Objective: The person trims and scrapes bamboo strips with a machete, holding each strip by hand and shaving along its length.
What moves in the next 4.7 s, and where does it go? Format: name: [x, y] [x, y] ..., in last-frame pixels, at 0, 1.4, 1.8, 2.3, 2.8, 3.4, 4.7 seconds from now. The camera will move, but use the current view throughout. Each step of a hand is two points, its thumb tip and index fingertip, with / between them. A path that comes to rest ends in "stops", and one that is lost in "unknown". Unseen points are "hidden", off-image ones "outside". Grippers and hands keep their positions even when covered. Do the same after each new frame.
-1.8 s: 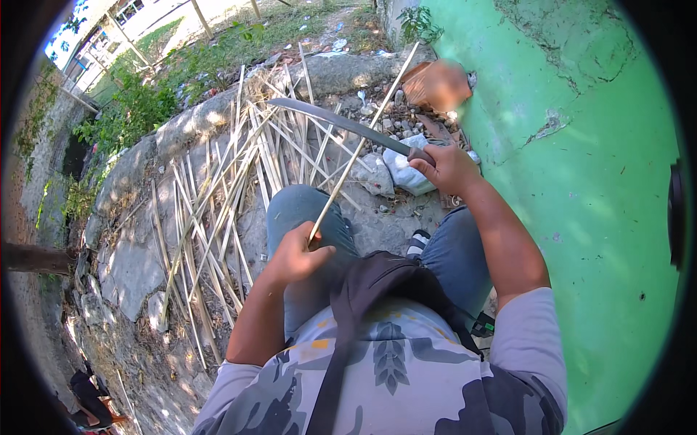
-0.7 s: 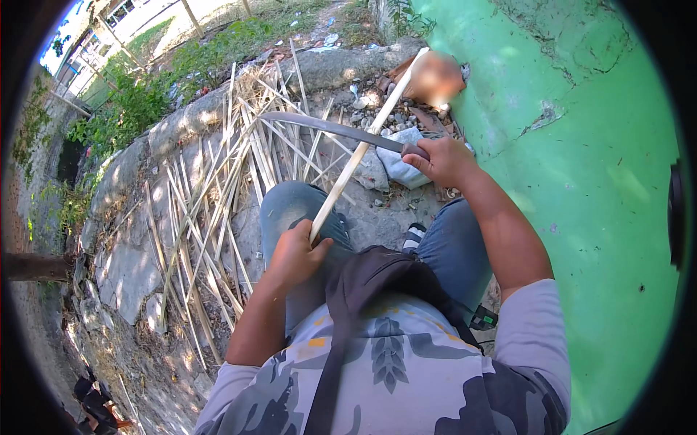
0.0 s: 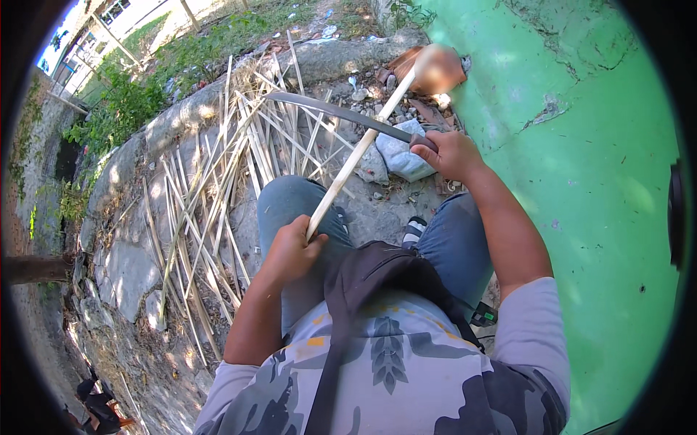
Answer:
machete: [354, 116] [395, 88] [416, 84] [425, 51] [419, 57] [405, 61] [311, 148]
long flat bamboo strip: [354, 159] [366, 155] [362, 156] [353, 144] [367, 150] [381, 165] [356, 138]
left hand: [325, 238]/[309, 240] [321, 242]/[309, 241] [319, 245]/[307, 243] [321, 236]/[307, 240] [320, 239]/[316, 224] [335, 252]/[310, 211] [342, 222]/[326, 222]
right hand: [408, 155]/[431, 153] [444, 131]/[459, 138] [453, 132]/[465, 138] [421, 124]/[423, 138] [404, 142]/[402, 140] [401, 148]/[389, 141] [385, 182]/[390, 173]

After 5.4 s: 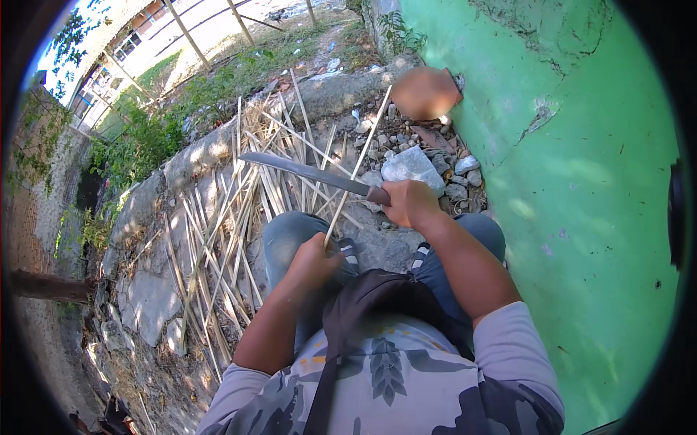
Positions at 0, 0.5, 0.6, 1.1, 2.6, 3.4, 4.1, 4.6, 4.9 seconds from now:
machete: [316, 174] [316, 176] [309, 198] [324, 171] [323, 179] [318, 190] [354, 162] [378, 132] [360, 179]
long flat bamboo strip: [353, 176] [356, 181] [357, 183] [359, 188] [358, 183] [356, 183] [370, 185] [376, 189] [377, 191]
right hand: [388, 206]/[391, 200] [386, 211]/[388, 204] [384, 215]/[386, 208] [393, 207]/[393, 200] [396, 207]/[399, 203] [398, 201]/[398, 194] [430, 180]/[430, 175] [447, 175]/[447, 169] [442, 186]/[441, 180]

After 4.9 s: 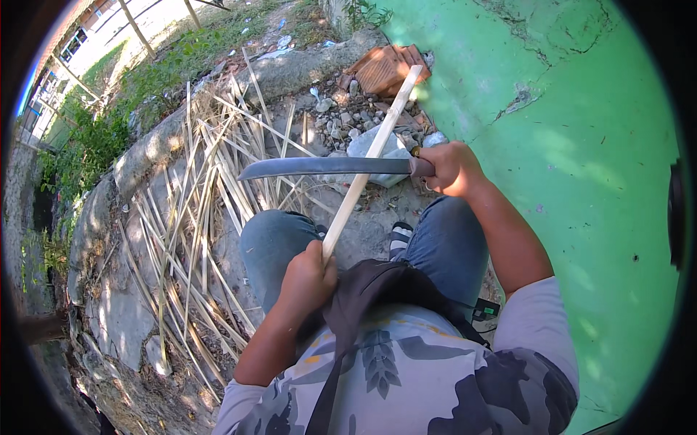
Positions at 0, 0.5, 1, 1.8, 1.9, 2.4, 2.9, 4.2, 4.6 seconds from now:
machete: [338, 165] [335, 176] [343, 131] [343, 152] [343, 150] [342, 143] [342, 143] [379, 104] [377, 110]
right hand: [427, 170]/[426, 163] [424, 177]/[423, 170] [422, 170]/[420, 164] [428, 172]/[427, 166] [427, 174]/[426, 168] [420, 177]/[424, 171] [418, 181]/[422, 173] [441, 158]/[443, 152] [437, 159]/[438, 152]

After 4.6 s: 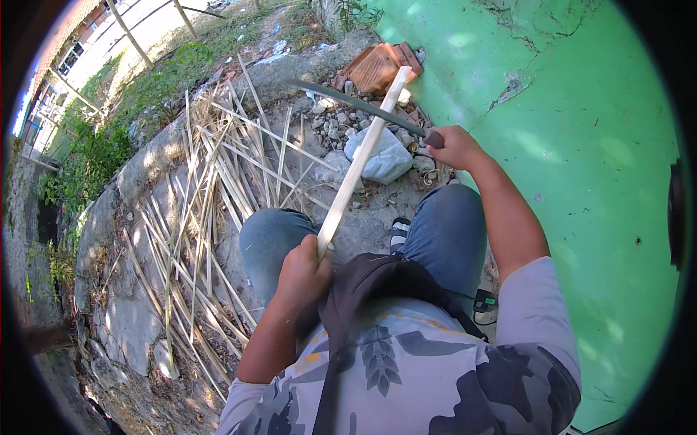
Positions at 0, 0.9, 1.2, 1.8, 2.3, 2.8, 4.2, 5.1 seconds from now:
machete: [368, 108] [321, 183] [318, 169] [321, 201] [325, 194] [318, 190] [318, 151] [334, 122]
right hand: [430, 153]/[431, 146] [406, 184]/[406, 176] [407, 183]/[407, 175] [409, 186]/[410, 178] [411, 186]/[409, 177] [402, 191]/[400, 181] [398, 182]/[400, 175] [402, 172]/[401, 167]

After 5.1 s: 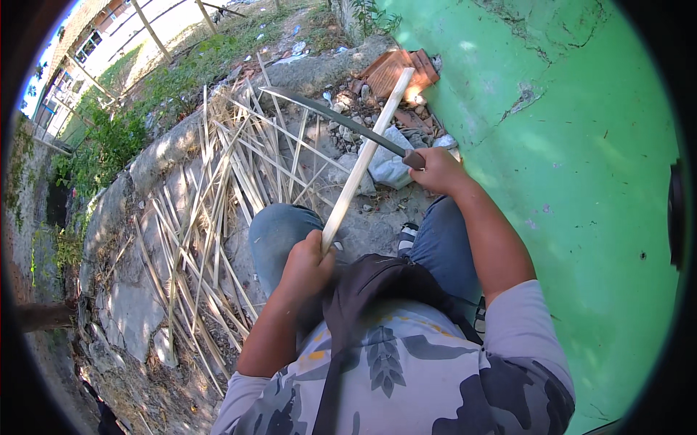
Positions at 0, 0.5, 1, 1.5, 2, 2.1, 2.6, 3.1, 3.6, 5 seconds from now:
machete: [346, 122] [359, 101] [386, 63] [351, 85] [344, 80] [335, 97] [289, 186] [299, 162] [292, 179] [289, 189]
long flat bamboo strip: [357, 173] [361, 170] [354, 165] [337, 186] [327, 186] [331, 187] [345, 176] [339, 168] [341, 171] [335, 177]
left hand: [333, 250]/[321, 249] [333, 250]/[322, 250] [328, 244]/[322, 249] [319, 243]/[322, 231] [314, 252]/[319, 232] [317, 252]/[321, 236] [334, 251]/[322, 247] stops
right hand: [411, 174]/[410, 169] [422, 159]/[422, 152] [421, 144]/[427, 137] [396, 168]/[399, 157] [395, 169]/[404, 164] [394, 173]/[403, 169] [373, 203]/[379, 194] [370, 194]/[375, 185] [370, 200]/[369, 194] [366, 210]/[370, 203]

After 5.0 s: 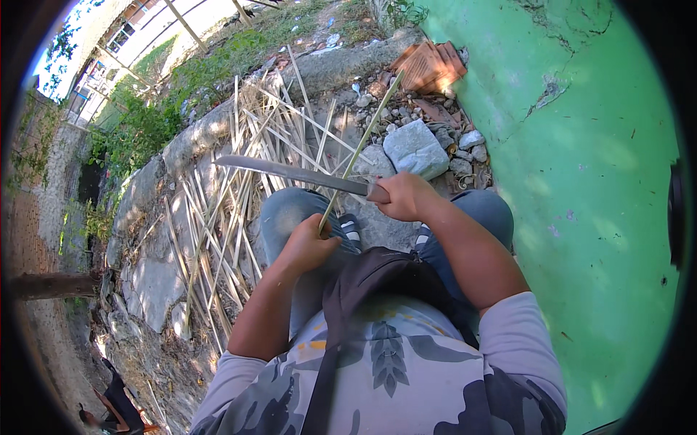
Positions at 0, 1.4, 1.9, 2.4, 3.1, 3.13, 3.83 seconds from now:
machete: [304, 175] [327, 140] [323, 142] [303, 170] [311, 182] stops
right hand: [379, 201]/[384, 194] [393, 183]/[401, 178] [388, 186]/[392, 178] [379, 195]/[383, 189] [385, 198]/[390, 195] stops

